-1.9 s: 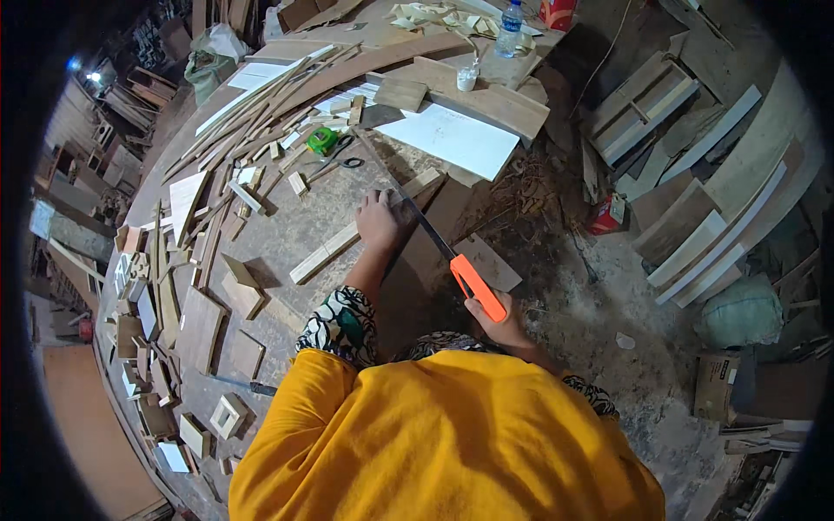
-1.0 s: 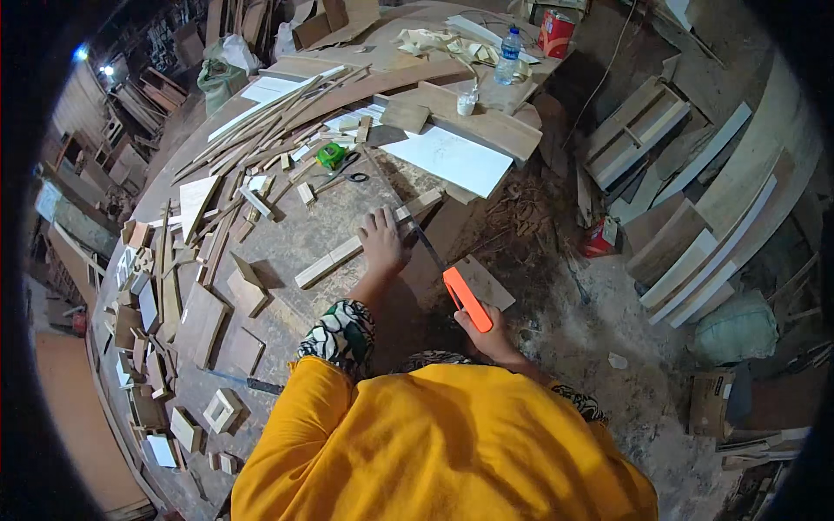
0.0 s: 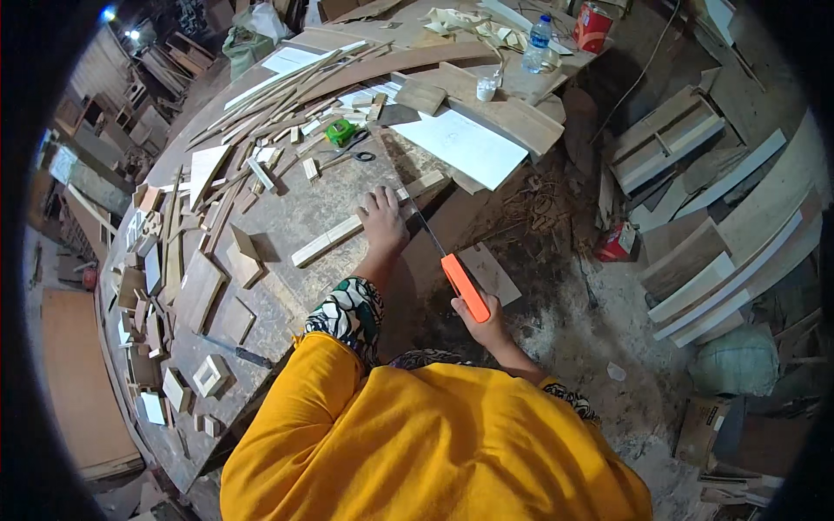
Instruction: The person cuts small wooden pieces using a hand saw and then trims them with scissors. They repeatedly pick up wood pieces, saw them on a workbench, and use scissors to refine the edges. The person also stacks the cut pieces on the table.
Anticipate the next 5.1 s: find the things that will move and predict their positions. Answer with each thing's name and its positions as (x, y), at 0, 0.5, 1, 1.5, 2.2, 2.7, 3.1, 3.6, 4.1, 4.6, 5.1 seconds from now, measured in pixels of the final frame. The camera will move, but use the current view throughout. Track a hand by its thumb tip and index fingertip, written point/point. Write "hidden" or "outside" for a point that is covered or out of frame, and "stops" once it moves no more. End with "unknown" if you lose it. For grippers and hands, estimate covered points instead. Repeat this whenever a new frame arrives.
hand saw with orange handle: (440, 250) (441, 249) (444, 250) (464, 287) (468, 284) (451, 267) (455, 261) (453, 258) (445, 236) (437, 223) (433, 219)
right hand: (453, 302)/(461, 306) (454, 301)/(463, 307) (454, 303)/(463, 309) (485, 352)/(493, 359) (489, 346)/(499, 355) (470, 327)/(478, 329) (473, 314)/(480, 318) (473, 316)/(484, 325) (465, 290)/(475, 296) (457, 269)/(465, 273) (454, 267)/(464, 272)

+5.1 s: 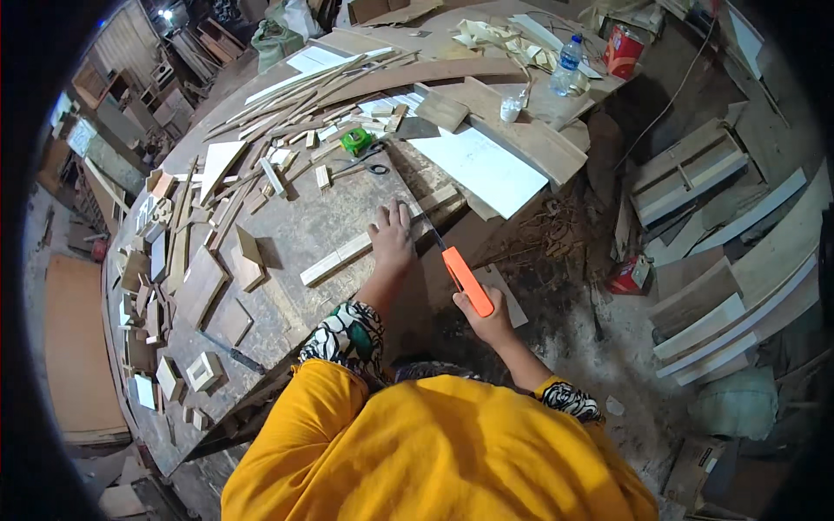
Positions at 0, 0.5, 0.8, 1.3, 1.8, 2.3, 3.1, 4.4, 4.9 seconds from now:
hand saw with orange handle: (440, 242) (461, 288) (470, 281) (480, 301) (484, 300) (474, 286) (483, 303) (472, 284) (479, 292)
right hand: (457, 295)/(467, 300) (477, 347)/(486, 355) (485, 337)/(493, 343) (496, 366)/(504, 371) (507, 368)/(516, 374) (492, 343)/(499, 346) (510, 365)/(515, 366) (492, 345)/(499, 350) (496, 349)/(501, 351)

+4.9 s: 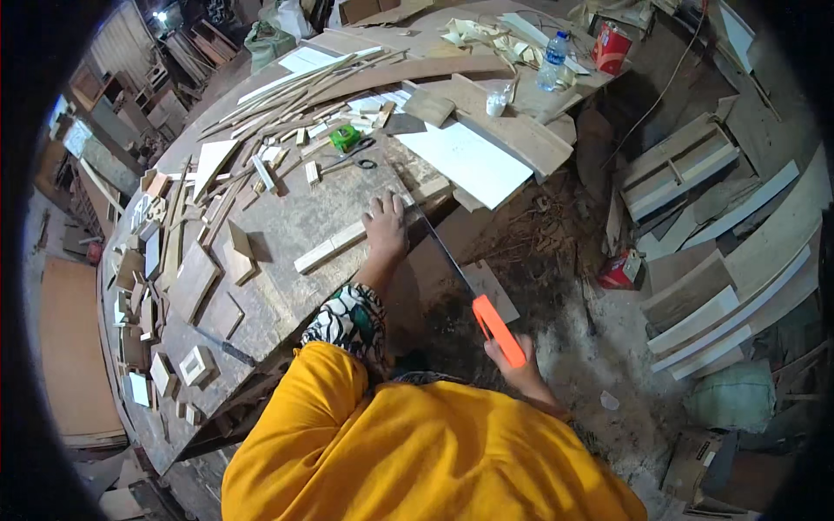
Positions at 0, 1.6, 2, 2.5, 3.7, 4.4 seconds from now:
hand saw with orange handle: (464, 281) (424, 135) (405, 128) stops
black-handled scissors: (352, 160) (352, 160) (352, 160) (355, 162) (342, 199) (352, 195)
long pale wooden strip: (370, 225) (352, 196) (314, 199) (275, 207) (307, 225) (323, 217)
left hand: (397, 228)/(394, 199) (362, 203)/(355, 187) (309, 190)/(325, 206) (264, 193)/(283, 207) (303, 222)/(309, 224) (324, 208)/(328, 207)
right hand: (483, 340)/(488, 342) (465, 181)/(461, 174) (391, 168)/(385, 152) (373, 169)/(363, 154) (365, 208)/(353, 206) (370, 211)/(361, 210)

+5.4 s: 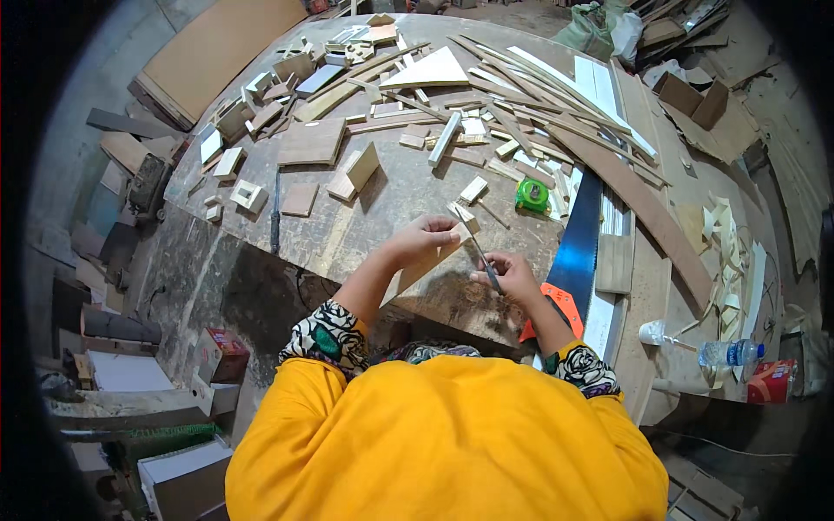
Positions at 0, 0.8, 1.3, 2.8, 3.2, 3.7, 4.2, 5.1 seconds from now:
black-handled scissors: (482, 257) (490, 240) (505, 238) (360, 245) (357, 252) (426, 295) (528, 282) (462, 201)
long pale wooden strip: (425, 259) (425, 258) (416, 231) (329, 232) (339, 235) (370, 246) (417, 216) (351, 227)
short pale wooden block: hidden (479, 243) (479, 243) (479, 243) (479, 243) (479, 243) (479, 243) (425, 211)
left hand: (459, 237)/(467, 232) (457, 227)/(465, 221) (446, 191)/(462, 169) (355, 218)/(366, 218) (364, 235)/(379, 233) (411, 254)/(425, 242) (446, 213)/(452, 205) (416, 223)/(427, 205)
right hand: (473, 278)/(479, 270) (479, 255)/(484, 255) (491, 258)/(498, 251) (363, 280)/(401, 268) (357, 288)/(399, 276) (421, 295)/(444, 297) (512, 281)/(529, 287) (441, 221)/(456, 216)

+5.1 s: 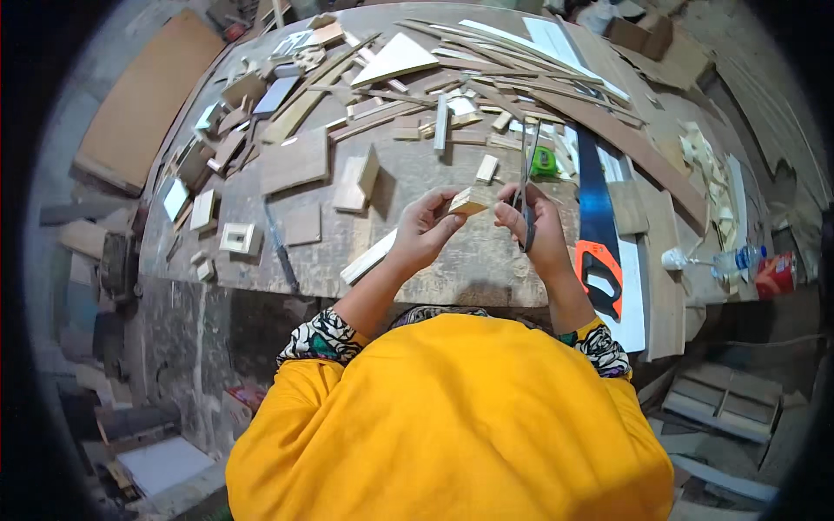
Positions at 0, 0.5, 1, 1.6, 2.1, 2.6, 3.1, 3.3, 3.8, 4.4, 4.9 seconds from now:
black-handled scissors: (525, 185) (383, 200) (360, 262) (376, 266) (389, 262) (393, 255) (414, 255) (414, 243) (398, 258) (398, 264) (398, 267)
short pale wooden block: (467, 203) (370, 238) (329, 262) (347, 264) (359, 259) (362, 251) (373, 252) (378, 244) (373, 233) (381, 239) (384, 242)
left hand: (462, 217)/(465, 196) (379, 250)/(383, 229) (337, 264)/(345, 256) (355, 270)/(362, 261) (369, 263)/(377, 257) (373, 255)/(380, 246) (381, 255)/(390, 247) (377, 249)/(386, 240) (383, 252)/(376, 222) (392, 259)/(379, 225) (396, 262)/(383, 227)
right hand: (493, 209)/(502, 200) (390, 228)/(398, 211) (385, 285)/(397, 244) (393, 291)/(415, 266) (403, 295)/(423, 258) (403, 283)/(423, 250) (418, 281)/(446, 262) (416, 281)/(445, 253) (403, 291)/(429, 269) (395, 293)/(424, 271) (398, 296)/(425, 271)

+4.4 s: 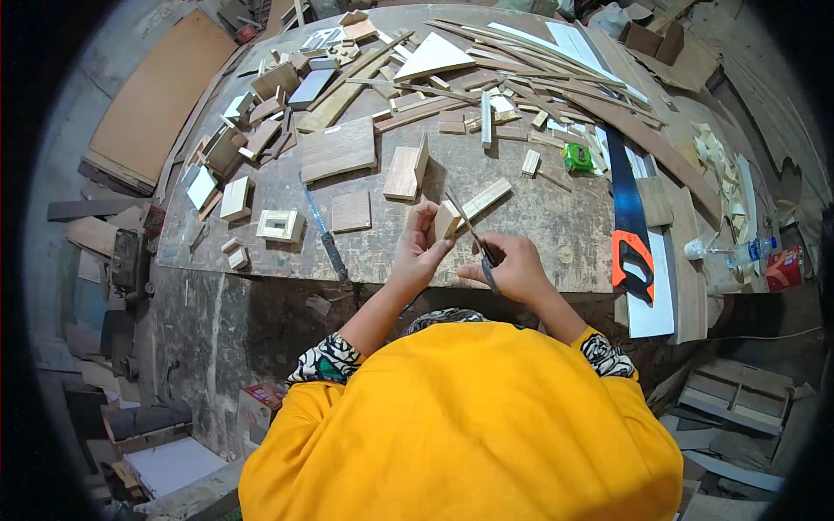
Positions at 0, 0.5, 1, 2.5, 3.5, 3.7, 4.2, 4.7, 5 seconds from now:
black-handled scissors: (476, 241) (477, 243) (479, 240) (498, 238) (579, 200) stops
short pale wooden block: (446, 221) (447, 225) (443, 231) (446, 235) (470, 223) (474, 225) (470, 231) (461, 262) (467, 258)
left hand: (452, 243)/(440, 210) (455, 247)/(443, 212) (450, 246)/(442, 216) (452, 241)/(444, 204) (461, 200)/(473, 206) (461, 209)/(474, 215) (458, 217)/(467, 223) (471, 274)/(462, 262) (478, 265)/(471, 263)
right hand: (459, 274)/(484, 254) (462, 277)/(486, 254) (470, 277)/(498, 261) (486, 266)/(502, 247) (472, 228)/(471, 211) (475, 217)/(471, 213) (482, 225)/(472, 219) (475, 246)/(468, 249) (478, 252)/(477, 255)

